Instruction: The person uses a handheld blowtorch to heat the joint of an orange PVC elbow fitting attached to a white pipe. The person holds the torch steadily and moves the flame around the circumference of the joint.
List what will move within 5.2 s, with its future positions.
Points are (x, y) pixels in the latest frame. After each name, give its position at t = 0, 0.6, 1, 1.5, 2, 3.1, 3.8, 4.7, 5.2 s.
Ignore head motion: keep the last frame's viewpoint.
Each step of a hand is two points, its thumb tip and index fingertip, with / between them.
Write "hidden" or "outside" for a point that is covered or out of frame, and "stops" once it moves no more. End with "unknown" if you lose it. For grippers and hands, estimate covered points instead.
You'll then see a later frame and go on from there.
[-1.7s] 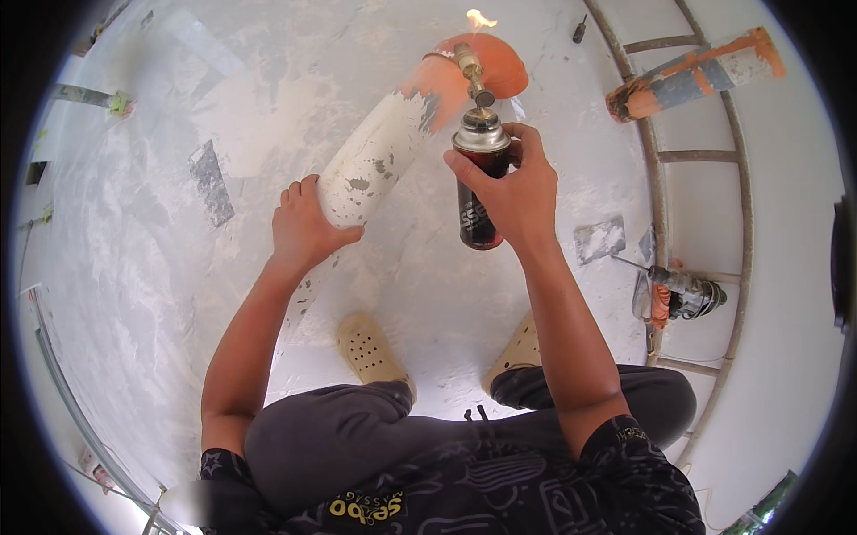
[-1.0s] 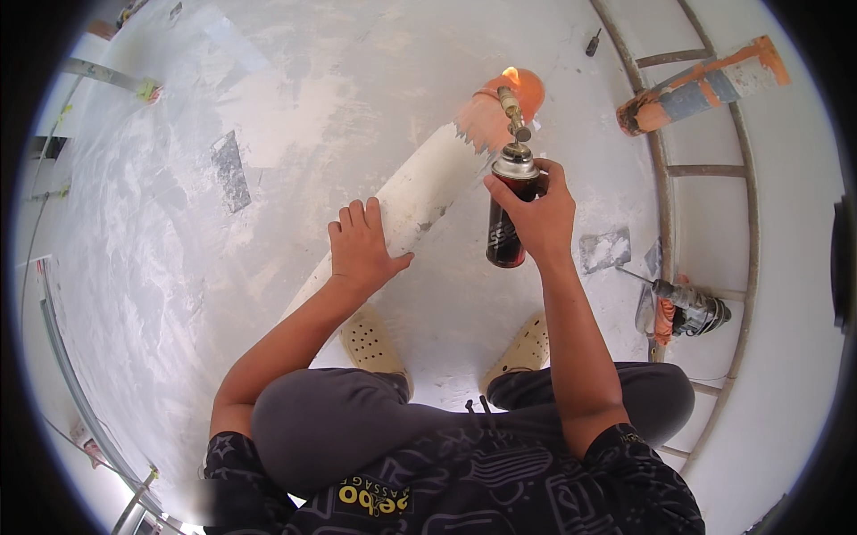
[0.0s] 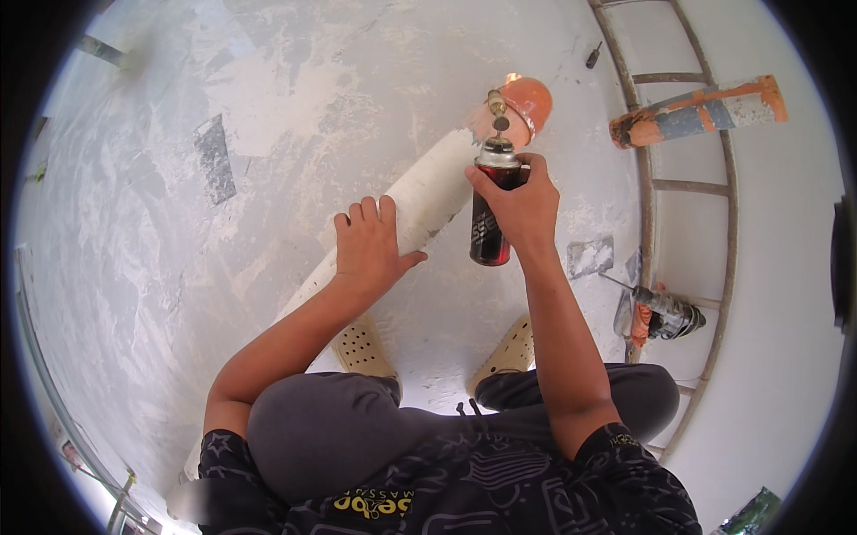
blowtorch with black and red gas canister: (497, 177) (510, 192) (533, 209) (535, 189) (536, 208) (496, 216) stops
long white pipe with orange elbow fitting: (398, 222) (396, 221) (391, 267) stops
left hand: (419, 259)/(381, 207) (412, 254)/(379, 211) (431, 239)/(413, 225) (554, 421)/(533, 376) (504, 397)/(509, 382) (508, 395)/(511, 374) stops
right hand: (471, 173)/(515, 165) (484, 187)/(528, 178) (513, 202)/(548, 193) (519, 196)/(542, 175) (530, 207)/(539, 187) (516, 207)/(494, 203) (514, 211)/(502, 204) stops

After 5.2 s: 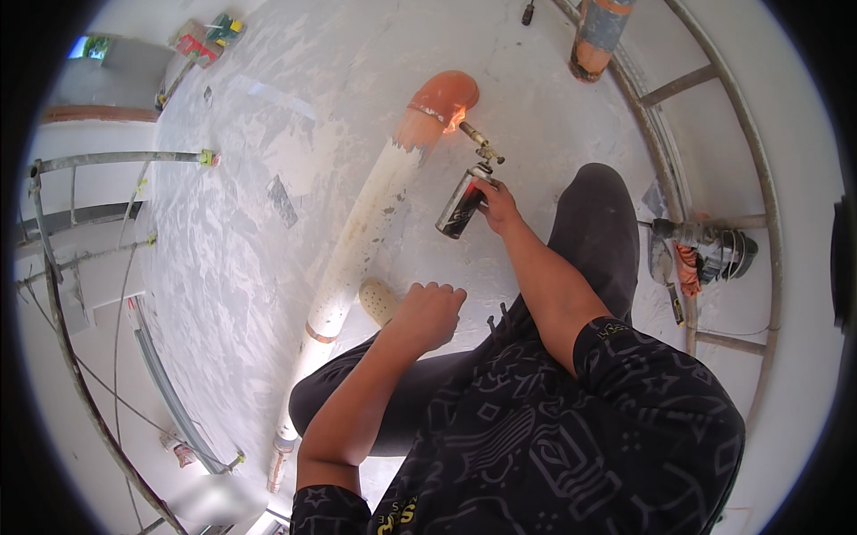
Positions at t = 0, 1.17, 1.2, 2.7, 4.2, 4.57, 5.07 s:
blowtorch with black and red gas canister: (470, 190) (473, 200) (474, 200) (451, 195) (449, 180) (449, 175) (444, 173)
left hand: (451, 321)/(453, 303) (428, 309)/(433, 286) (418, 296)/(422, 273) (434, 179)/(429, 201) (422, 230)/(417, 220) (429, 241)/(425, 226) (428, 242)/(420, 228)
right hand: (474, 179)/(481, 178) (461, 196)/(486, 185) (460, 197)/(486, 185) (446, 203)/(464, 185) (432, 186)/(463, 169) (431, 174)/(466, 159) (427, 173)/(463, 156)

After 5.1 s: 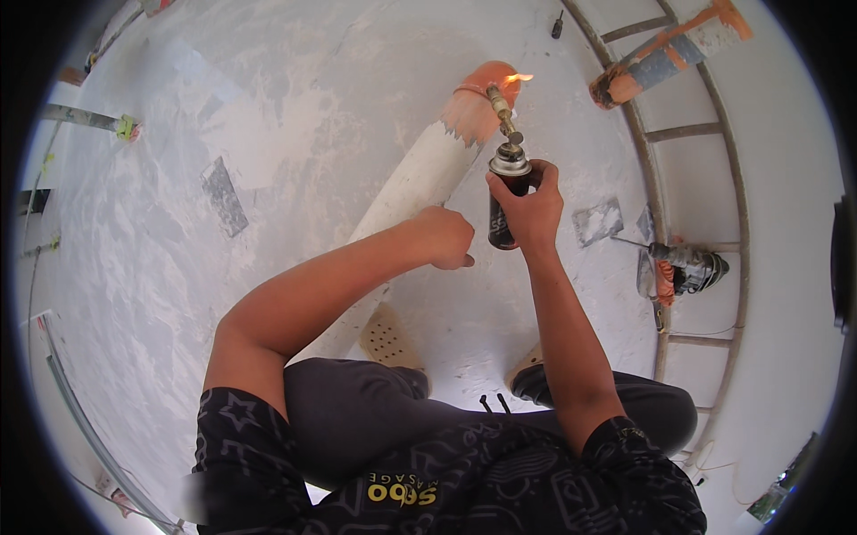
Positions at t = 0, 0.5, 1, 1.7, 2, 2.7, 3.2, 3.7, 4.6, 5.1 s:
blowtorch with black and red gas canister: (509, 182) (521, 188) (518, 185) (516, 198) (512, 202) (510, 205) (510, 218) (508, 221) (418, 127) (386, 127)
right hand: (492, 178)/(530, 165) (502, 184)/(540, 173) (501, 179)/(540, 167) (498, 195)/(538, 179) (493, 202)/(533, 184) (492, 205)/(532, 187) (494, 215)/(529, 206) (494, 217)/(526, 209) (415, 139)/(451, 140) (435, 288)/(452, 269)

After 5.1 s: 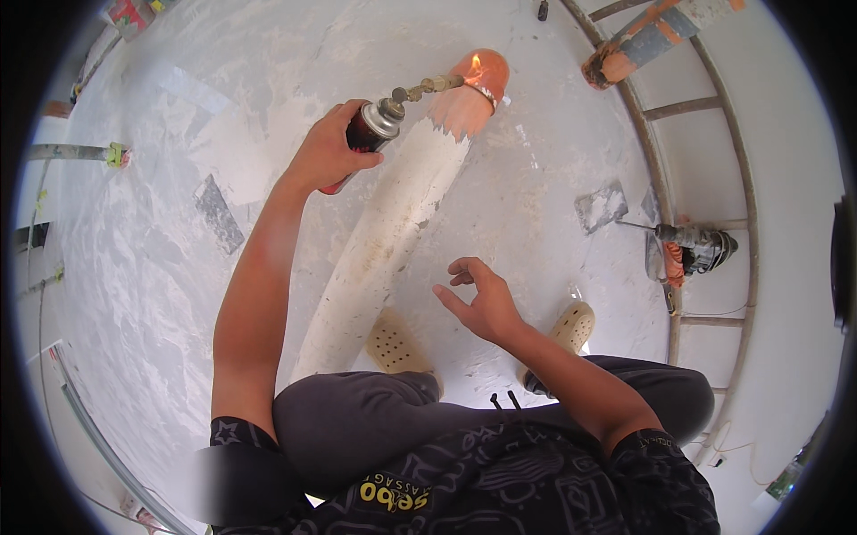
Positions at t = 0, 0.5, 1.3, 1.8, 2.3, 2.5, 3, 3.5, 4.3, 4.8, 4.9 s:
blowtorch with black and red gas canister: (371, 130) (373, 130) (358, 137) (358, 148) (360, 153) (361, 153) (369, 143) (369, 138) (370, 122) (365, 127) (365, 128)
left hand: (378, 155)/(370, 105) (375, 155)/(370, 106) (371, 153)/(354, 117) (370, 158)/(352, 129) (370, 162)/(356, 141) (371, 161)/(357, 139) (378, 148)/(364, 131) (378, 143)/(362, 123) (380, 134)/(366, 107) (377, 136)/(362, 110) (376, 137)/(362, 113)
right hand: (436, 291)/(453, 270) (521, 347)/(530, 328) stops

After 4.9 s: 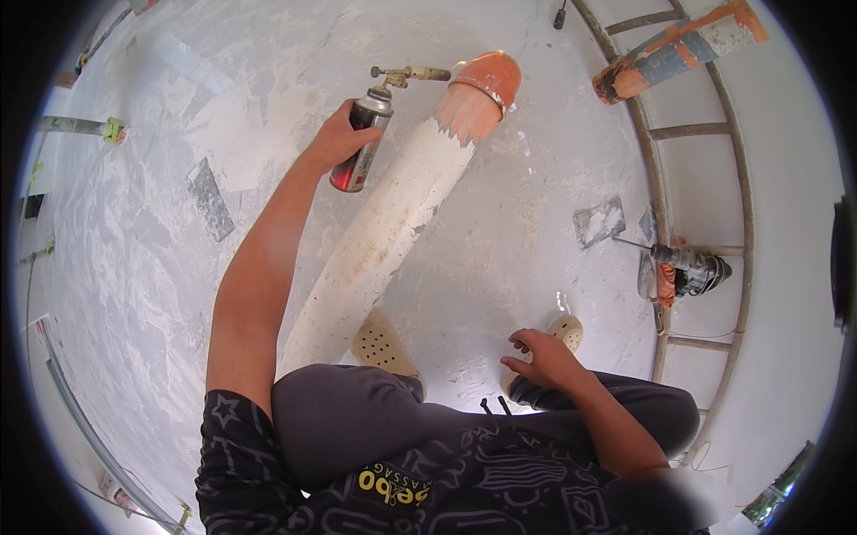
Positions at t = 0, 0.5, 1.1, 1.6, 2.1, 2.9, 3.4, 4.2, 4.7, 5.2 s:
blowtorch with black and red gas canister: (367, 123) (363, 130) (365, 128) (368, 120) (379, 107) (401, 102) (394, 114) (396, 109) (399, 107) (406, 114)
left hand: (377, 133)/(365, 107) (375, 139)/(364, 113) (376, 139)/(364, 111) (381, 131)/(366, 102) (386, 126)/(373, 88) (406, 127)/(398, 83) (396, 136)/(396, 90) (392, 134)/(392, 87) (394, 132)/(398, 83) (399, 140)/(405, 91)

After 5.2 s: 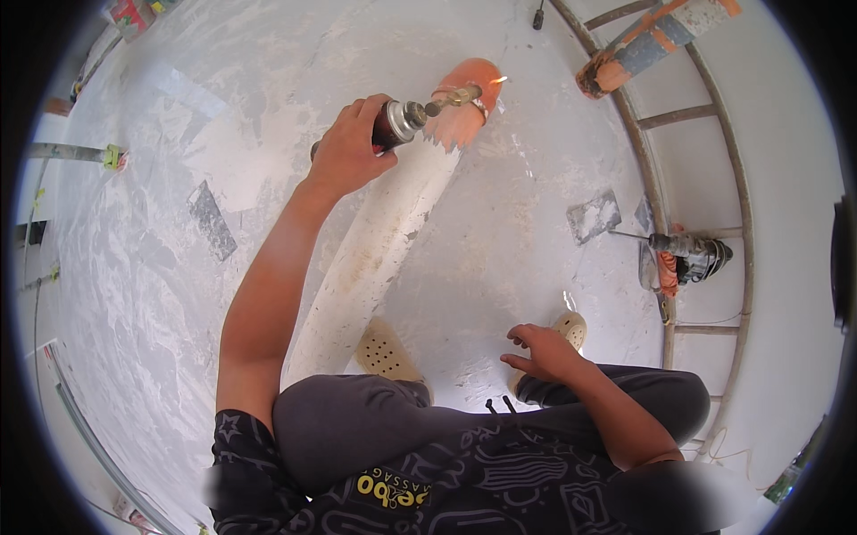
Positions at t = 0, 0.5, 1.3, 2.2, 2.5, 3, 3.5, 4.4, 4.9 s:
blowtorch with black and red gas canister: (391, 126) (398, 128) (375, 129) (359, 141) (357, 138) (353, 140) (352, 140) (352, 144) (361, 156)
left hand: (387, 151)/(388, 104) (391, 152)/(402, 102) (372, 151)/(371, 103) (358, 161)/(353, 116) (357, 159)/(351, 115) (360, 161)/(349, 119) (358, 163)/(346, 121) (360, 166)/(347, 127) (362, 176)/(357, 131)

